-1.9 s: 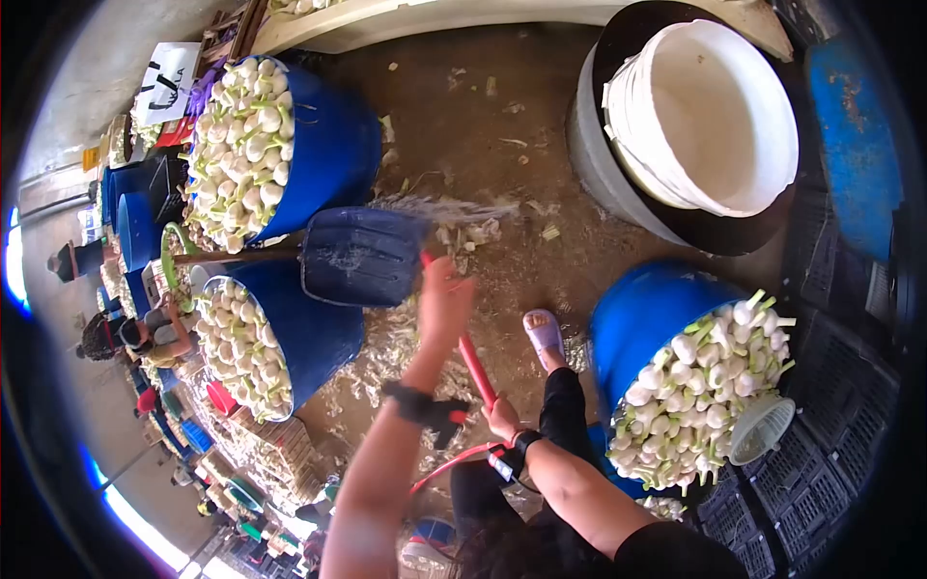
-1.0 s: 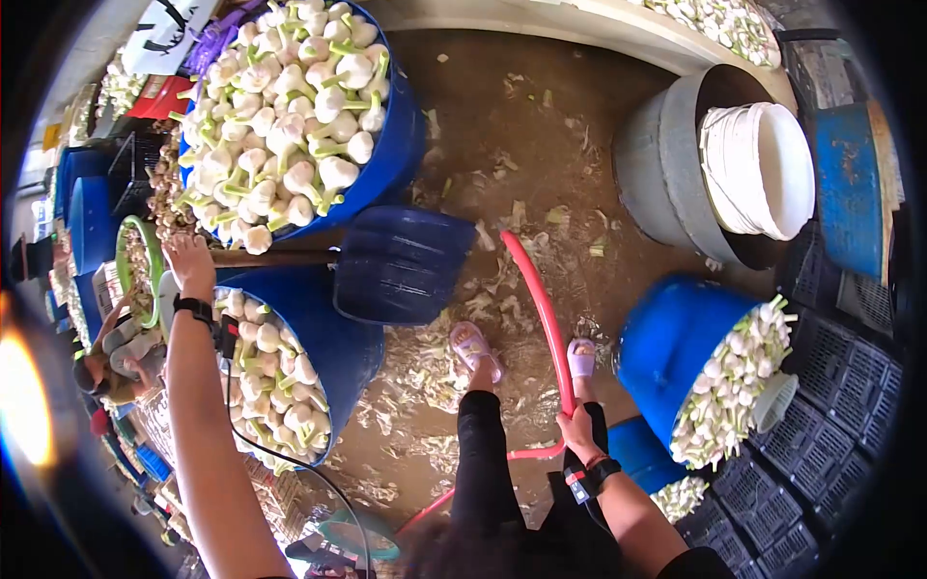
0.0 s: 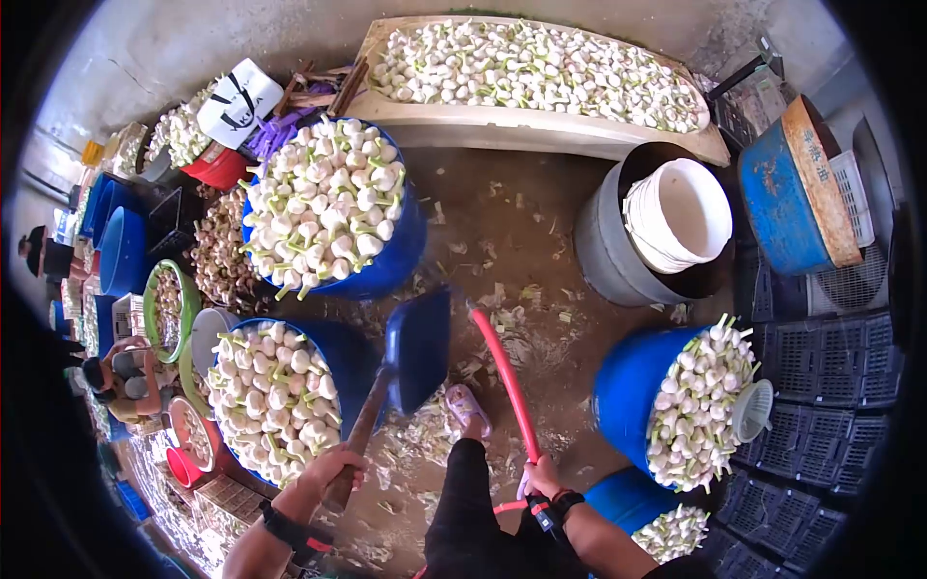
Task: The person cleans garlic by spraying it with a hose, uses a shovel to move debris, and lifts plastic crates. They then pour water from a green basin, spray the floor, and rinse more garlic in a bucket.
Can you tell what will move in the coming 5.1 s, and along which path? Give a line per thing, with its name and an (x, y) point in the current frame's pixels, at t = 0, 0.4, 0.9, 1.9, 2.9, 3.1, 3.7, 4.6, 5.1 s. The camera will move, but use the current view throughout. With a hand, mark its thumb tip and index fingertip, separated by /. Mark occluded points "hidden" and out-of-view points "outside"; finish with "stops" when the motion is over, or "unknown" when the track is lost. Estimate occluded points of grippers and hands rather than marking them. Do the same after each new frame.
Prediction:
red water hose: (521, 413) (551, 407) (546, 427) (566, 478) (518, 453) (518, 464) (543, 502) (542, 483) (568, 504)
blue shovel with wooden handle: (387, 371) (442, 232) (454, 243) (418, 510) (399, 352) (413, 385) (417, 540) (514, 332) (492, 439)
left hand: (363, 461)/(361, 459) (440, 336)/(435, 315) (432, 340)/(434, 300) outside (412, 427)/(396, 419) (419, 463)/(413, 463) outside (519, 413)/(506, 408) (478, 524)/(468, 523)
right hand: (527, 464)/(531, 458) (550, 469)/(560, 462) (553, 481)/(560, 474) (578, 525)/(582, 517) (525, 519)/(529, 517) (525, 522)/(529, 521) (554, 540)/(559, 537) (562, 524)/(566, 524) (561, 539)/(563, 537)

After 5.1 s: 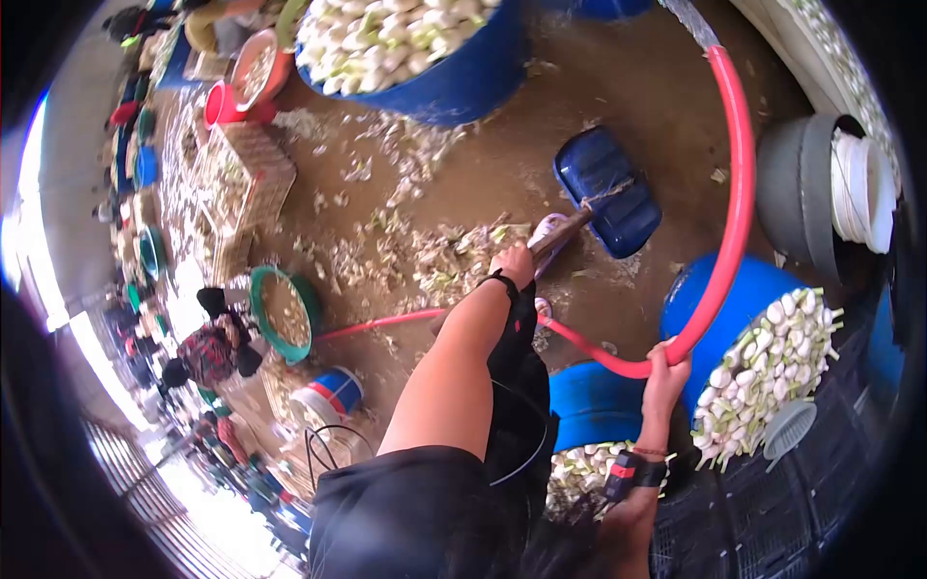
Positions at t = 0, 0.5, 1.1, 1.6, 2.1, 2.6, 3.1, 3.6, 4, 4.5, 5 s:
red water hose: (717, 289) (684, 327) (663, 311) (645, 268) (613, 282) (560, 346) (516, 312) (463, 346) (440, 378) (491, 379) (660, 333)
blue shovel with wooden handle: (587, 211) (434, 294) (341, 296) (491, 110) (387, 196) (285, 250) (295, 154) (317, 246) (301, 326) (297, 274) (372, 213)
left hand: (533, 266)/(521, 257) (381, 346)/(381, 342) (316, 363)/(307, 362) (431, 163)/(431, 162) (323, 234)/(325, 231) (280, 311)/(279, 318) (311, 202)/(309, 209) (306, 307)/(304, 309) (291, 378)/(288, 382) (266, 337)/(262, 339) (308, 290)/(299, 295)
right hand: (659, 346)/(665, 344) (629, 379)/(634, 379) (620, 372)/(627, 372) (591, 346)/(601, 342) (569, 357)/(579, 347) (531, 420)/(544, 412) (485, 394)/(497, 390) (459, 410)/(472, 408) (455, 425)/(467, 421) (482, 439)/(501, 442) (594, 425)/(615, 426)

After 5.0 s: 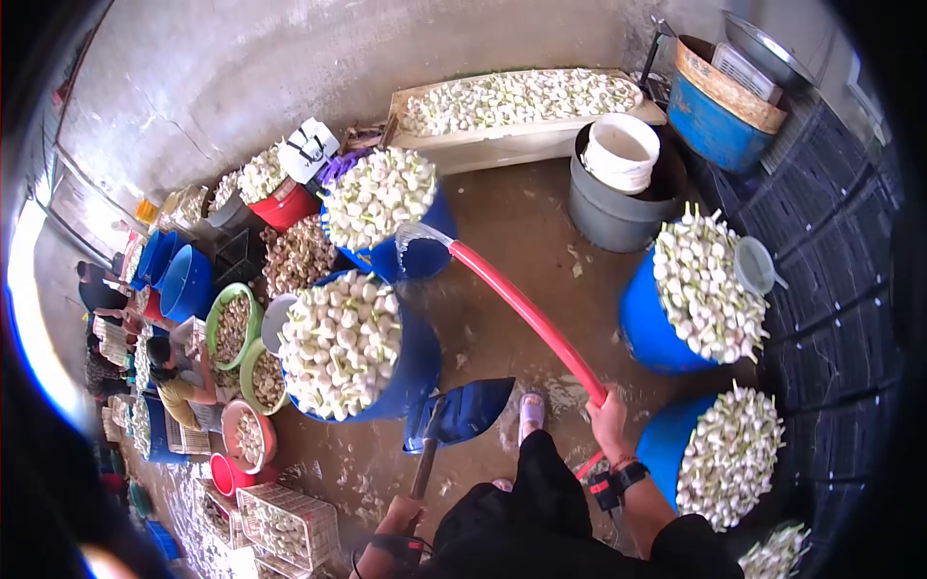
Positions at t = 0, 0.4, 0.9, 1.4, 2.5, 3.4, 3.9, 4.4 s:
red water hose: (562, 347) (535, 289) (510, 271) (509, 247) (464, 293) (467, 277) (459, 278) (481, 276)
blue shovel with wooden handle: (432, 439) (439, 382) (446, 369) (448, 393) (407, 527) (627, 557) (642, 553) outside
left hand: (426, 504)/(423, 509) (439, 445)/(435, 452) (435, 427)/(430, 434) (441, 446)/(437, 454) (439, 549)/(438, 549) (692, 518)/(691, 527) (659, 532)/(659, 537) (663, 536)/(673, 535)
right hand: (592, 397)/(600, 388) (568, 341)/(576, 337) (542, 315)/(549, 312) (524, 285)/(530, 285) (489, 331)/(496, 334) (478, 304)/(489, 303) (474, 305)/(481, 307) (493, 302)/(503, 308)

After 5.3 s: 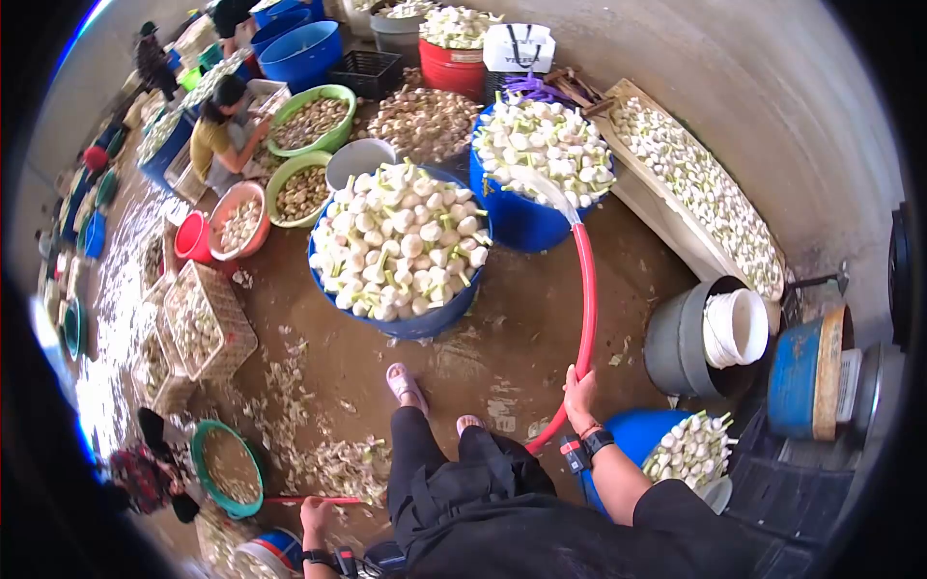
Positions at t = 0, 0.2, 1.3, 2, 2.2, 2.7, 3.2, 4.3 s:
red water hose: (588, 326) (580, 315) (440, 307) (456, 320) (460, 322) (428, 301) (405, 308) (408, 355)
left hand: (327, 502)/(323, 500) (307, 430)/(302, 430) (409, 230)/(415, 221) (440, 228)/(437, 229) (429, 232)/(433, 231) (319, 244)/(320, 239) (339, 246)/(336, 237) (357, 278)/(351, 280)
right hand: (571, 365)/(578, 367) (563, 356)/(570, 358) (439, 332)/(452, 332) (457, 345)/(468, 347) (460, 350)/(473, 350) (438, 329)/(448, 328) (415, 330)/(426, 322) (418, 383)/(429, 373)

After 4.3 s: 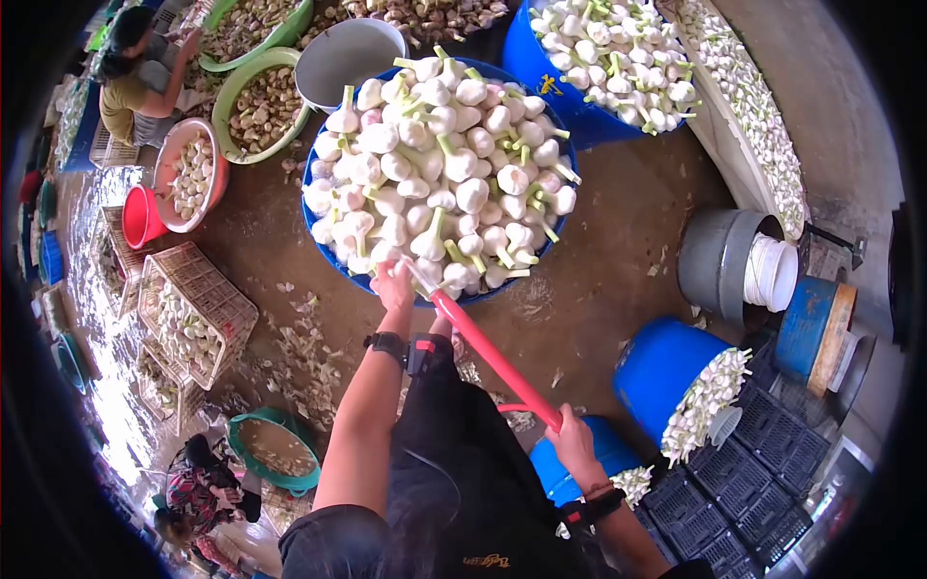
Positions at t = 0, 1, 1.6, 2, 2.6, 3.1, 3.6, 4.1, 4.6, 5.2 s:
red water hose: (521, 386) (542, 348) (632, 372) (653, 348) (719, 312) (722, 294) (723, 327) (729, 340) (727, 352) (728, 351)
left hand: (405, 264)/(392, 264) (524, 213)/(498, 202) (651, 242)/(645, 248) (645, 229)/(640, 233) (737, 251)/(733, 249) (727, 254)/(725, 253) (729, 305)/(728, 303) (737, 340)/(734, 336) (741, 354)/(738, 351) (745, 349)/(742, 346)
right hand: (549, 429)/(558, 412) (555, 404)/(572, 398) (638, 416)/(637, 414) (675, 382)/(671, 381) (711, 345)/(701, 347) (721, 322)/(712, 328) (724, 341)/(712, 349) (721, 347)/(713, 356) (718, 354)/(709, 365) (718, 355)/(710, 365)

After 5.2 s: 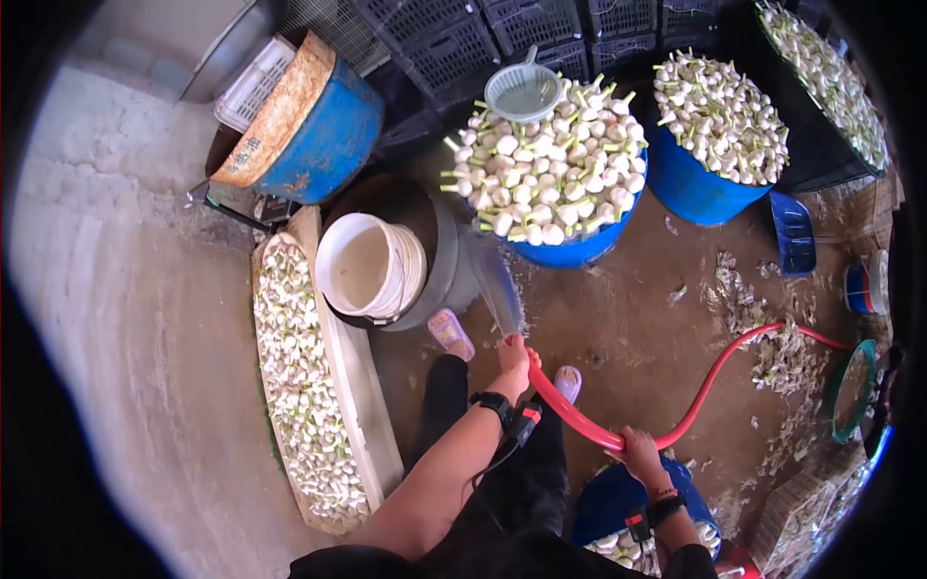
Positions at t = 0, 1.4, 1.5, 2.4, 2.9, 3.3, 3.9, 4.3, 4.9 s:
red water hose: (582, 424) (553, 417) (541, 413) (557, 449) (554, 450) (570, 463) (626, 463) (701, 430) (714, 333)
left hand: (519, 333)/(521, 337) (475, 368)/(477, 369) (458, 379)/(463, 381) (469, 444)/(476, 445) (479, 423)/(482, 425) (515, 392)/(517, 396) (589, 373)/(587, 379) (697, 307)/(694, 311) (695, 222)/(693, 228)
right hand: (608, 451)/(623, 442) (588, 429)/(599, 417) (577, 420)/(584, 410) (586, 443)/(588, 432) (581, 451)/(586, 441) (595, 478)/(604, 470) (658, 489)/(668, 480) (714, 461)/(719, 457) (740, 363)/(742, 365)

